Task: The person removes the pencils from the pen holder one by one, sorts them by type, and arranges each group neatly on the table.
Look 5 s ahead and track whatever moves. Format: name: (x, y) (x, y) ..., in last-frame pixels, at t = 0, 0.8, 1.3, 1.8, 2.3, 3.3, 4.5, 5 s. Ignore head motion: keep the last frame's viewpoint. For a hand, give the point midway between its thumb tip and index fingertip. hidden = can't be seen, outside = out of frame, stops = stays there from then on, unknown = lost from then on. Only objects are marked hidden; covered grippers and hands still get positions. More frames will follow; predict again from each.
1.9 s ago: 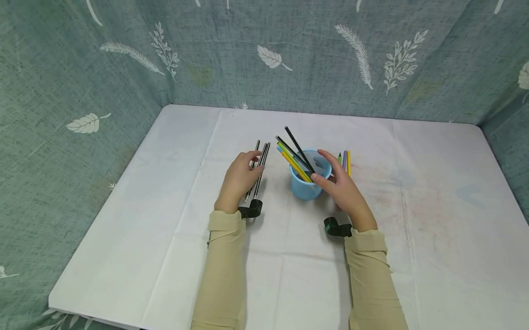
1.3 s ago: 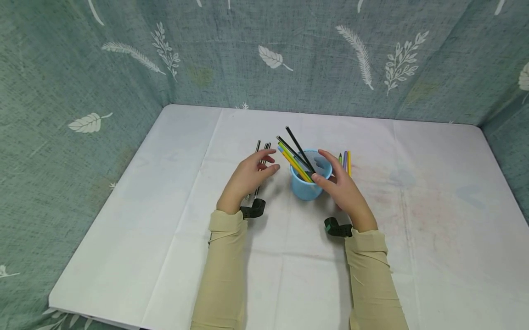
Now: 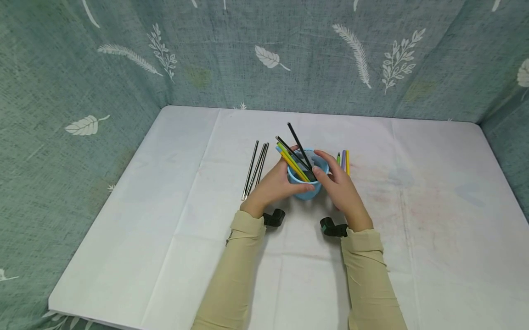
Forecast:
lime green pencil: (293, 161) (293, 161) (293, 161) (291, 163) (298, 164) (326, 153) (362, 149) (364, 156)
left hand: (295, 164) (297, 165) (298, 166) (300, 167) (304, 171) (300, 166) stops
right hand: (303, 159) (304, 159) (292, 164) (288, 168) (288, 170) (309, 151) (346, 144) (351, 147)

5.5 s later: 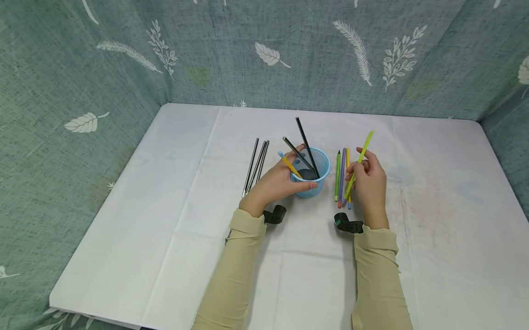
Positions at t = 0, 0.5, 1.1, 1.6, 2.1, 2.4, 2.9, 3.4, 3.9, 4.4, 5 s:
lime green pencil: (359, 165) (354, 175) (351, 177) (351, 177) (353, 178) (353, 180) (351, 182) (350, 181) (351, 173) stops
purple pencil with pink cap: (342, 177) (342, 177) (342, 177) (342, 177) (342, 177) (341, 177) (342, 160) stops
right hand: (347, 154) (343, 159) (339, 162) (340, 161) (345, 164) (344, 165) (340, 168) (339, 164) (337, 157) (320, 154) (305, 159)

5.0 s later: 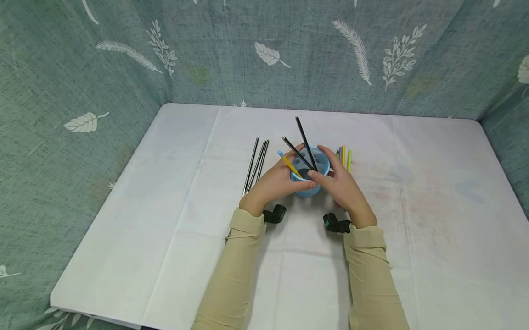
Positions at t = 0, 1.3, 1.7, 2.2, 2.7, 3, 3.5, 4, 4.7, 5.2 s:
black striped pencil: (298, 154) (292, 160) (290, 162) (291, 163) (281, 154) (272, 147) (258, 140) (257, 140) (263, 148) (242, 149)
left hand: (301, 164) (289, 162) (288, 165) (284, 164) (273, 151) (264, 145) (249, 136) (252, 135) (259, 142) (233, 142)

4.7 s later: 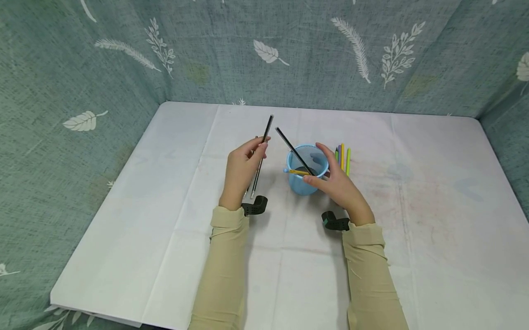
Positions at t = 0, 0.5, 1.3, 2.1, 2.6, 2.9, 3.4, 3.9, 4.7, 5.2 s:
black striped pencil: (261, 147) (240, 147) (240, 160) (244, 167) (247, 167) (251, 166) (255, 153) stops
left hand: (257, 141) (232, 141) (233, 153) (235, 158) (237, 159) (239, 158) (243, 155) (249, 156) (253, 157) (255, 155)

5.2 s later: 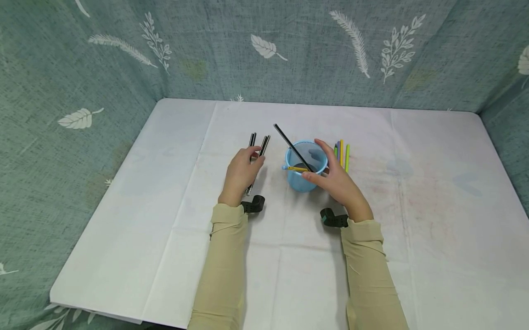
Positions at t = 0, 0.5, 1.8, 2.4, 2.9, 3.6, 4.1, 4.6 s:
yellow pencil with blue cap: (297, 170) (297, 170) (297, 170) (297, 170) (296, 170) (341, 142) (370, 142) (362, 159)
left hand: (253, 152) (266, 153) (294, 161) (298, 160) (299, 159) (300, 161) (300, 162) (300, 157)

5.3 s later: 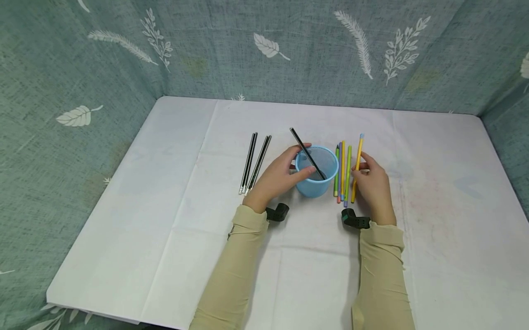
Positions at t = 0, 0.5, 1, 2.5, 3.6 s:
black striped pencil: (308, 153) (308, 153) (308, 153) (297, 157) (267, 145)
left hand: (302, 156) (303, 155) (302, 155) (296, 155) (267, 135)
right hand: (347, 160) (345, 164) (339, 154) (304, 159) (303, 160)

